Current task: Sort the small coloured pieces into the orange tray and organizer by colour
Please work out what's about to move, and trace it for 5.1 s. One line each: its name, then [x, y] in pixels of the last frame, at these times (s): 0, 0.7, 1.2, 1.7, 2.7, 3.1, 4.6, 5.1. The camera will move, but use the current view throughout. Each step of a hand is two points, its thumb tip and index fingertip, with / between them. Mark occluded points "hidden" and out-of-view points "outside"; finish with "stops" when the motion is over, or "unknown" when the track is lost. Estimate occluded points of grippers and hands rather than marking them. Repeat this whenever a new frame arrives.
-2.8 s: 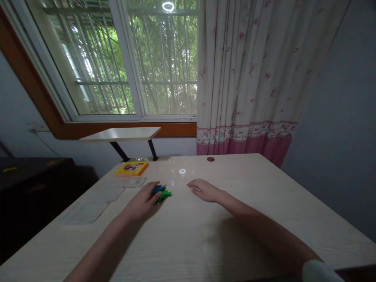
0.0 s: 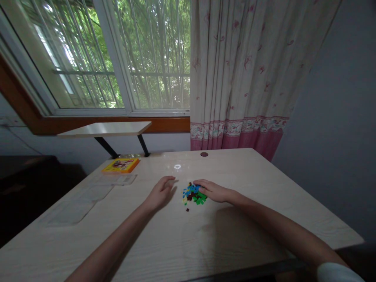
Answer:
pile of small coloured pieces: [194, 195] [193, 197] [194, 195] [196, 197] [205, 199] [204, 199] stops
left hand: [171, 186]/[174, 181] [180, 200]/[183, 201] [185, 212]/[185, 186] [194, 208]/[192, 186] [204, 209]/[204, 188] [196, 200]/[197, 184] unknown
right hand: [200, 190]/[193, 183] [192, 193]/[186, 188] [200, 197]/[194, 184] [201, 203]/[195, 186] [211, 205]/[205, 188] [212, 199]/[206, 185] [191, 184]/[187, 177] [126, 174]/[126, 167]

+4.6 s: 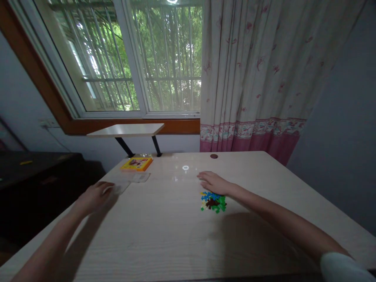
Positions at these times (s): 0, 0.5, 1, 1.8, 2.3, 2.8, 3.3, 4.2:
orange hinged box: [137, 164] [137, 164] [136, 163] [166, 167] [169, 166] [174, 163] [209, 165] [209, 172]
narrow clear plastic box: [122, 178] [122, 178] [122, 178] [159, 180] stops
medium clear plastic box: [116, 189] [118, 187] [119, 186] [155, 192] stops
large clear plastic box: hidden hidden [101, 202] [143, 210] [146, 213] stops
tiny clear plastic box: [140, 178] [137, 177] [149, 179] [174, 183] stops
right hand: [202, 184]/[198, 178] [141, 172]/[141, 166] [134, 175]/[136, 168] [170, 179]/[168, 172] [176, 168]/[177, 163] [181, 165]/[182, 160] [219, 176]/[217, 164] [218, 166]/[216, 163]

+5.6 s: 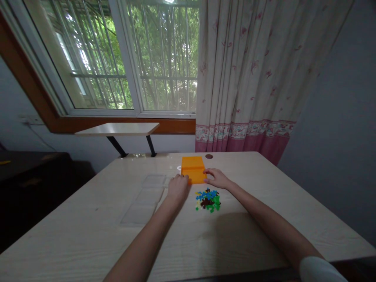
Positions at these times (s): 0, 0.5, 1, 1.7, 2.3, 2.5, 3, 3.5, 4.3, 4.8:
narrow clear plastic box: [154, 180] [154, 180] [153, 181] [173, 176] [194, 171] [193, 171] [192, 175] [199, 175] [203, 176] [215, 175]
left hand: [187, 183]/[187, 182] [181, 178]/[180, 177] [153, 177]/[143, 182] unknown
right hand: [205, 180]/[204, 173] [205, 182]/[203, 173] [203, 182]/[201, 173] [203, 176]/[202, 165] [201, 175]/[199, 166] [200, 175]/[198, 168] [199, 179]/[196, 176] [209, 160]/[205, 163] [211, 169]/[210, 173] [220, 168]/[221, 172]

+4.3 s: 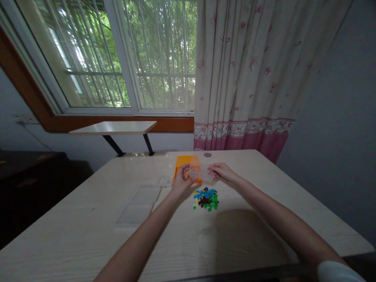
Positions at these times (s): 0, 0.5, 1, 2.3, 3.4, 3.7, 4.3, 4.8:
orange hinged box: [188, 168] [188, 168] [188, 168] [182, 169] stops
narrow clear plastic box: [201, 175] [213, 173] [210, 173] [203, 173] stops
medium clear plastic box: [145, 195] [145, 195] [145, 195] [145, 195] [149, 192] [150, 191] [204, 178] [203, 183]
left hand: [196, 177]/[190, 166] [192, 182]/[195, 181] [192, 182]/[194, 181] [185, 183]/[185, 181] [158, 192]/[144, 184] [158, 191]/[143, 179] [206, 183]/[196, 168] [200, 187]/[193, 172]
right hand: [209, 167]/[208, 172] [219, 167]/[219, 171] [218, 176]/[217, 171] [209, 179]/[212, 170] [211, 175]/[211, 169] [213, 173]/[213, 168] [210, 189]/[211, 174] [211, 192]/[210, 180]

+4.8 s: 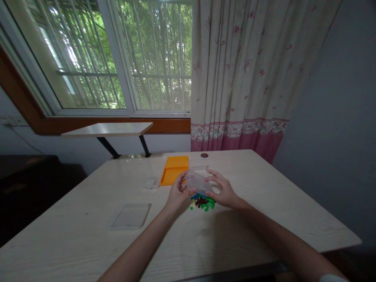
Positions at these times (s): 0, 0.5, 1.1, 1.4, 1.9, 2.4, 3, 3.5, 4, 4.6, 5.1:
medium clear plastic box: [199, 183] [196, 185] [194, 185] [202, 187] [202, 179] [218, 172] [218, 171] stops
large clear plastic box: [130, 216] [130, 216] [130, 216] [130, 216] [130, 216] [130, 216] [130, 216] [130, 216] [136, 209] [198, 180] [197, 183]
left hand: [196, 188]/[189, 173] [199, 189]/[194, 177] [196, 184]/[192, 178] [198, 195]/[198, 178] [196, 191]/[192, 176] [197, 186]/[188, 175] [186, 185]/[184, 181] [108, 225]/[127, 195] [123, 218]/[135, 196] [198, 181]/[191, 171] [199, 184]/[192, 173]
right hand: [207, 193]/[206, 181] [207, 190]/[200, 185] [205, 186]/[198, 182] [216, 166]/[212, 169] [216, 172]/[211, 169] [224, 177]/[223, 163] [224, 178]/[223, 166] [224, 178]/[223, 166] [230, 167]/[230, 161] [206, 187]/[202, 178] [207, 185]/[200, 177]

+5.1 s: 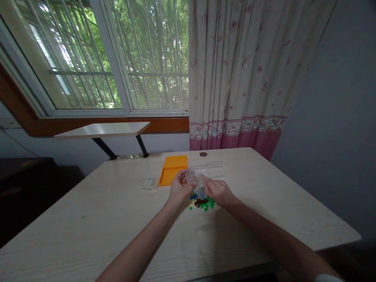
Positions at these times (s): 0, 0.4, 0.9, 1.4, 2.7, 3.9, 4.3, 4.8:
large clear plastic box: [196, 183] [202, 187] [200, 179] [238, 166] [232, 167] [221, 168] stops
tiny clear plastic box: [150, 184] [150, 184] [150, 184] [150, 184] [151, 184] [137, 186] [133, 175] [194, 183]
left hand: [197, 184]/[190, 173] [188, 187]/[194, 172] [193, 186]/[189, 173] [160, 173]/[159, 167] [149, 189]/[149, 178] [136, 191]/[136, 180] [140, 178]/[137, 170] [199, 184]/[191, 174]
right hand: [206, 184]/[199, 177] [213, 169]/[208, 169] [208, 191]/[206, 169] [246, 168]/[243, 161] [242, 174]/[241, 173] [232, 176]/[231, 175] [232, 169]/[233, 168] [205, 186]/[200, 180]

